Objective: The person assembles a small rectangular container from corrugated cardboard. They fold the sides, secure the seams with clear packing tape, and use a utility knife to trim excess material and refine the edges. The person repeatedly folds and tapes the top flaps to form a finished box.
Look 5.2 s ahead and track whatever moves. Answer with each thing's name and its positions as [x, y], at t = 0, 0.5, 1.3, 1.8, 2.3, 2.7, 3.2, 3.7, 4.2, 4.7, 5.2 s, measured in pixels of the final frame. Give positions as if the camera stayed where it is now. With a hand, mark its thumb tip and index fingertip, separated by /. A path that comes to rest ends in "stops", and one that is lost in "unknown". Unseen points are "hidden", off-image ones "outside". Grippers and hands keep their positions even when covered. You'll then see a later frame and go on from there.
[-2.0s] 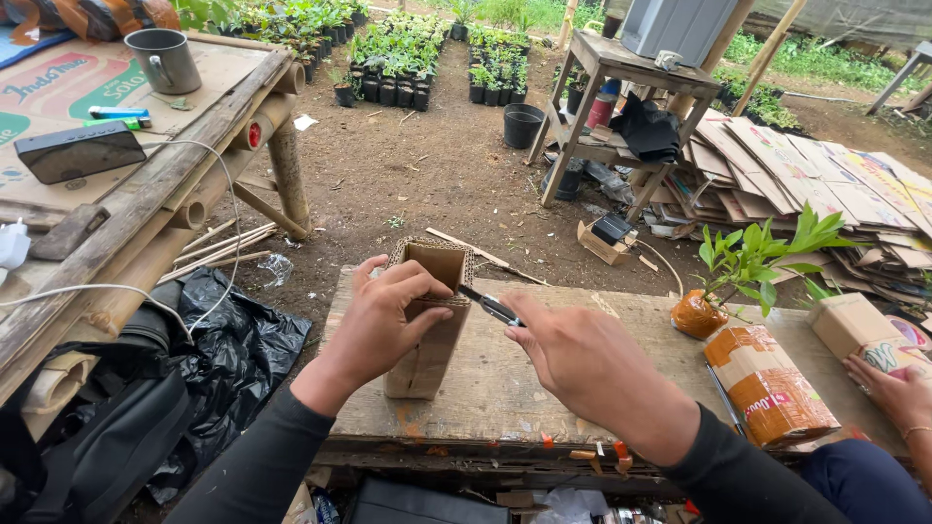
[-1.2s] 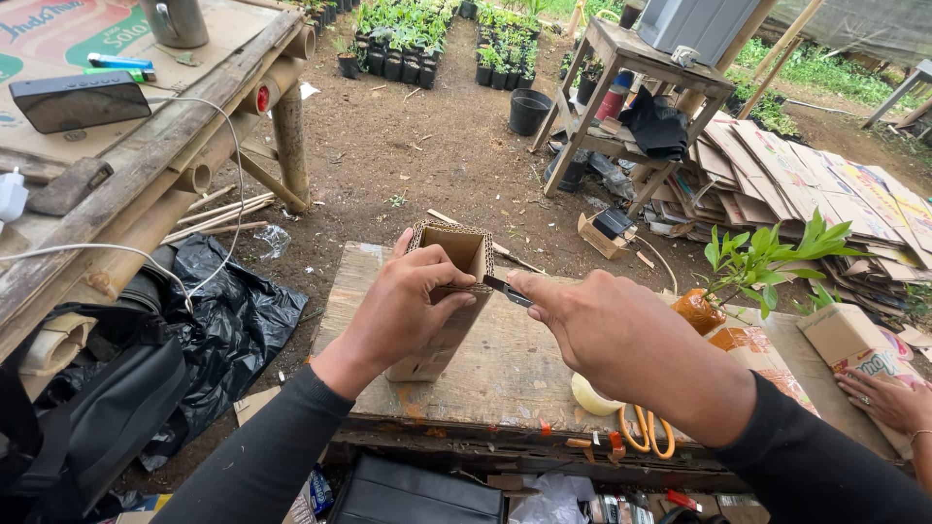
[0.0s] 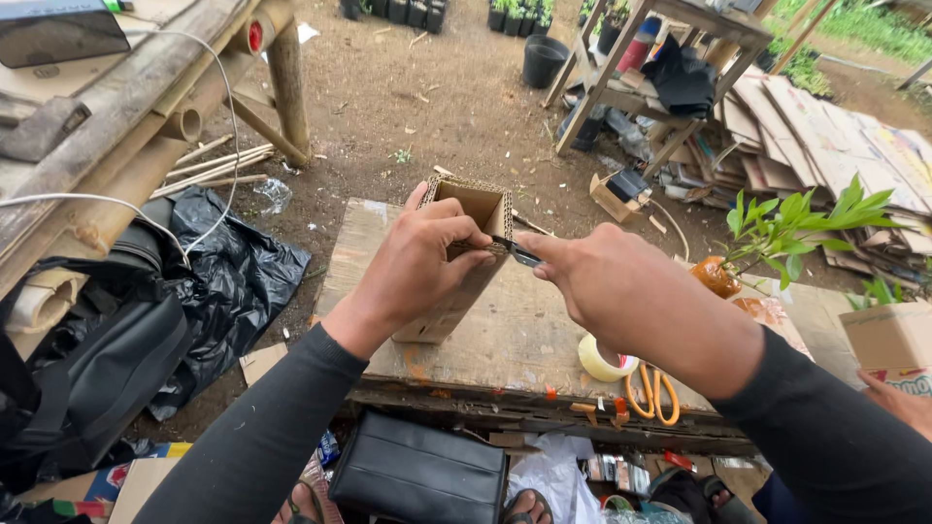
tall cardboard box: [454, 269] [450, 263] [452, 267] [455, 268] [454, 267] [432, 253] [441, 266] [443, 267] [444, 267] [454, 269] [459, 266]
utility knife: [521, 253] [527, 263] [518, 263] [518, 269] [514, 272] [543, 309] [520, 242] [512, 234] [514, 238] [524, 242] [529, 253]
left hand: [486, 255]/[479, 247] [484, 251]/[477, 243] [474, 244]/[497, 215] [476, 246]/[502, 223] [478, 246]/[496, 210] [386, 246]/[407, 222] [460, 249]/[456, 230] [471, 247]/[467, 230] [476, 250]/[468, 235] [489, 256]/[484, 245] [492, 260]/[484, 249]
right hand: [530, 279]/[510, 238] [552, 288]/[530, 255] [533, 284]/[513, 237] [533, 288]/[511, 250] [523, 304]/[515, 251] [561, 340]/[555, 298] [541, 273]/[528, 228] [566, 275]/[526, 224] [561, 275]/[520, 224] [550, 262]/[518, 233] [540, 259]/[519, 240]

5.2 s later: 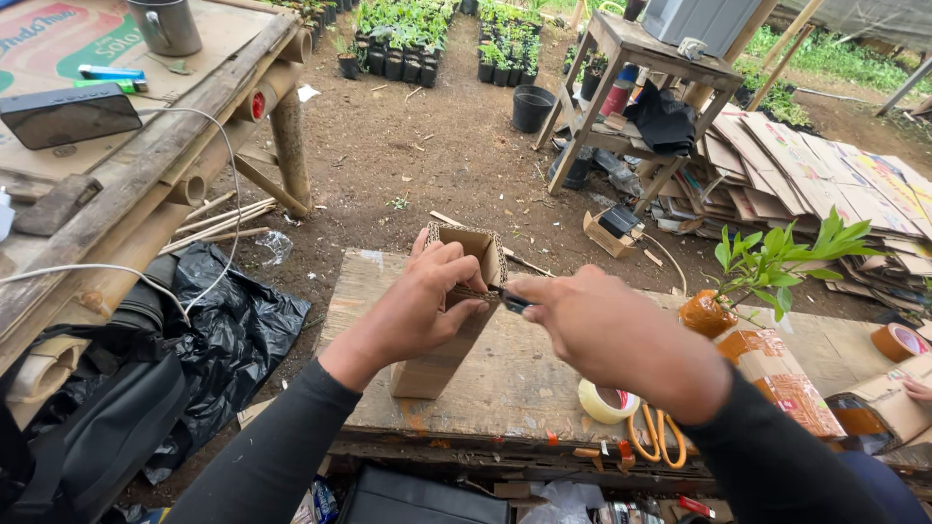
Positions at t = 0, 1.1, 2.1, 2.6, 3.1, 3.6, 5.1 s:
tall cardboard box: [449, 316] [439, 311] [441, 314] [445, 314] [450, 313] [444, 311] [423, 305]
utility knife: [513, 301] [512, 296] [497, 298] [497, 312] [504, 324] [498, 321] [484, 291]
left hand: [480, 309]/[471, 298] [467, 299]/[455, 281] [467, 298]/[462, 282] [465, 304]/[491, 266] [463, 306]/[497, 280] [463, 303]/[482, 278] [444, 292]/[440, 271]
right hand: [523, 307]/[504, 289] [537, 333]/[526, 287] [515, 328]/[505, 283] [524, 341]/[503, 299] [535, 353]/[506, 308] [509, 348]/[498, 300] [506, 321]/[493, 275]

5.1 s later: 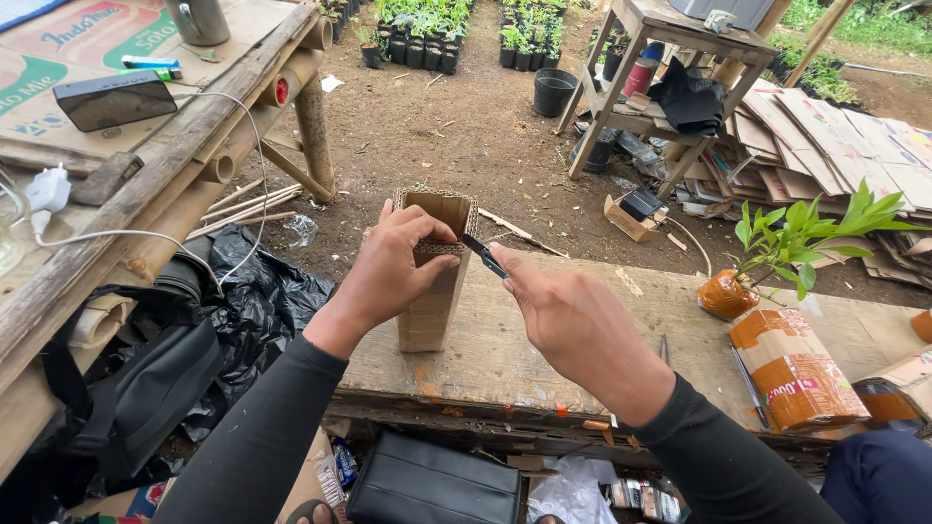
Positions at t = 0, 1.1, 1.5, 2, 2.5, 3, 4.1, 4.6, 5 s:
utility knife: [488, 258] [466, 248] [469, 247] [473, 272] [477, 234] [453, 239] [463, 258] stops
left hand: [453, 261]/[449, 242] [460, 259]/[454, 245] [463, 259]/[456, 246] [461, 242]/[454, 230] [449, 256]/[448, 231] [456, 252]/[453, 232] [460, 260]/[492, 229] [463, 247]/[490, 216] [462, 255]/[488, 220]
right hand: [509, 286]/[497, 243] [504, 275]/[492, 240] [503, 269]/[494, 240] [510, 291]/[488, 271] [517, 274]/[505, 233] [494, 266]/[484, 235] [497, 276]/[485, 251] [497, 282]/[486, 243] [497, 274]/[486, 247]

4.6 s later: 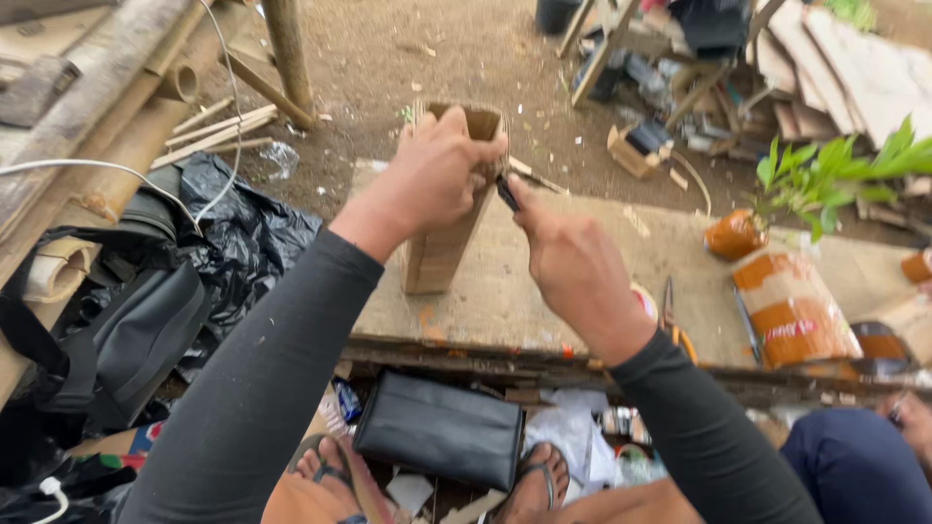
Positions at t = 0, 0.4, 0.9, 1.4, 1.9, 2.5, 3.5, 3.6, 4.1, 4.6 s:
tall cardboard box: [451, 207] [453, 205] [449, 203] [430, 193] [441, 200] [469, 217] [453, 209] [451, 208] [458, 216] [465, 232]
utility knife: [507, 192] [518, 199] [500, 191] [556, 251] [542, 313] [659, 353] stops
left hand: [474, 179]/[506, 144] [473, 189]/[504, 148] [471, 180]/[500, 144] [460, 166]/[439, 117] [398, 182]/[414, 140] [462, 225]/[459, 188] [427, 183]/[446, 162] [428, 185]/[447, 155] [456, 142]/[446, 86] [461, 200]/[464, 171]
right hand: [518, 221]/[506, 176] [519, 213]/[506, 181] [513, 223]/[501, 182] [557, 272]/[555, 232] [533, 313]/[537, 309] [513, 238]/[521, 175] [489, 182]/[470, 168] [490, 188]/[465, 168] [483, 235]/[479, 193] [538, 205]/[538, 176]

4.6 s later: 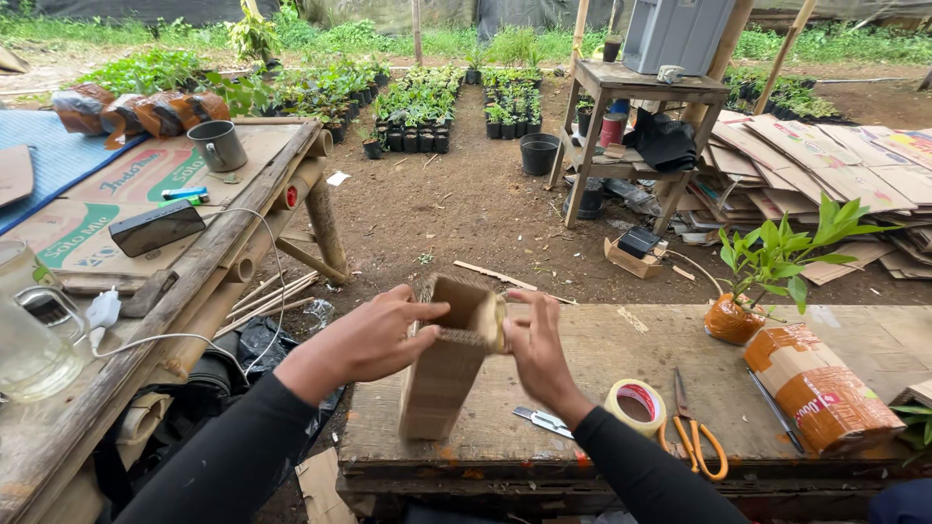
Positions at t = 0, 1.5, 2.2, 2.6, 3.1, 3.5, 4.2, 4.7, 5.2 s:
tall cardboard box: [451, 354] [463, 347] [472, 359] [500, 390] [522, 405] [515, 393] [467, 366] [475, 361] [484, 356]
left hand: [437, 328]/[442, 306] [445, 331]/[453, 331] [442, 313]/[418, 265] [527, 351]/[515, 325] [523, 381]/[500, 356] [507, 373]/[485, 348] [433, 331]/[417, 357] [438, 309]/[425, 323] [441, 297]/[437, 325]
right hand: [509, 323]/[510, 299] [488, 321]/[477, 316] [518, 387]/[498, 362] [552, 336]/[565, 332] [589, 343]/[569, 360] [561, 314]/[547, 348] [508, 320]/[497, 333] [516, 304]/[512, 315] [518, 290]/[524, 314]

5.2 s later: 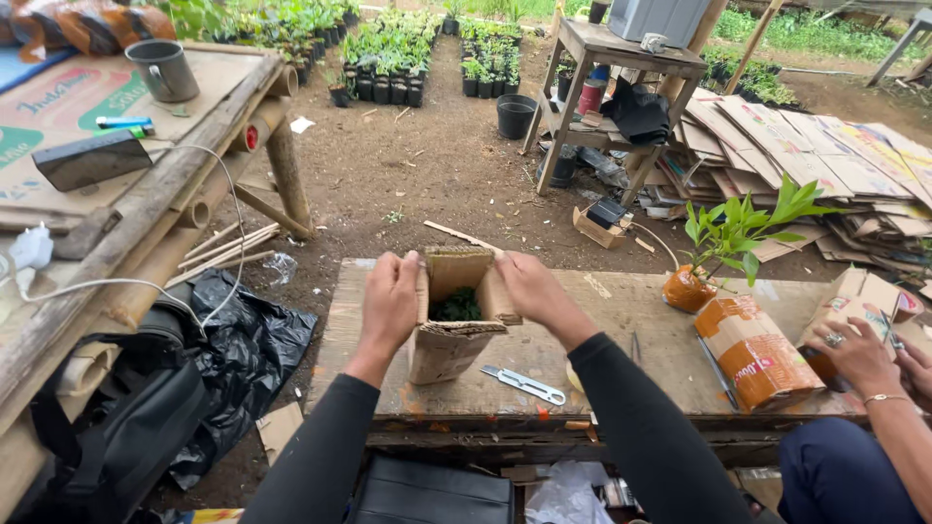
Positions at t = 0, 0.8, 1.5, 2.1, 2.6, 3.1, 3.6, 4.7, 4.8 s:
tall cardboard box: [456, 314] [515, 334] [483, 323] [436, 314] [436, 318] [423, 321] [408, 316] [405, 325] [400, 330]
left hand: [414, 254]/[408, 282] [549, 346]/[561, 314] [512, 328]/[491, 278] [429, 251]/[424, 253] [436, 243]/[433, 242] [410, 272]/[390, 270] [400, 275]/[380, 207] [391, 257]/[359, 234] [398, 276]/[391, 248]
right hand: [493, 250]/[497, 275] [554, 312]/[567, 290] [507, 270]/[503, 257] [445, 298]/[432, 270] [447, 316]/[433, 295] [461, 331]/[445, 299] [444, 260]/[444, 265] [428, 236]/[428, 255] [410, 259]/[431, 248]

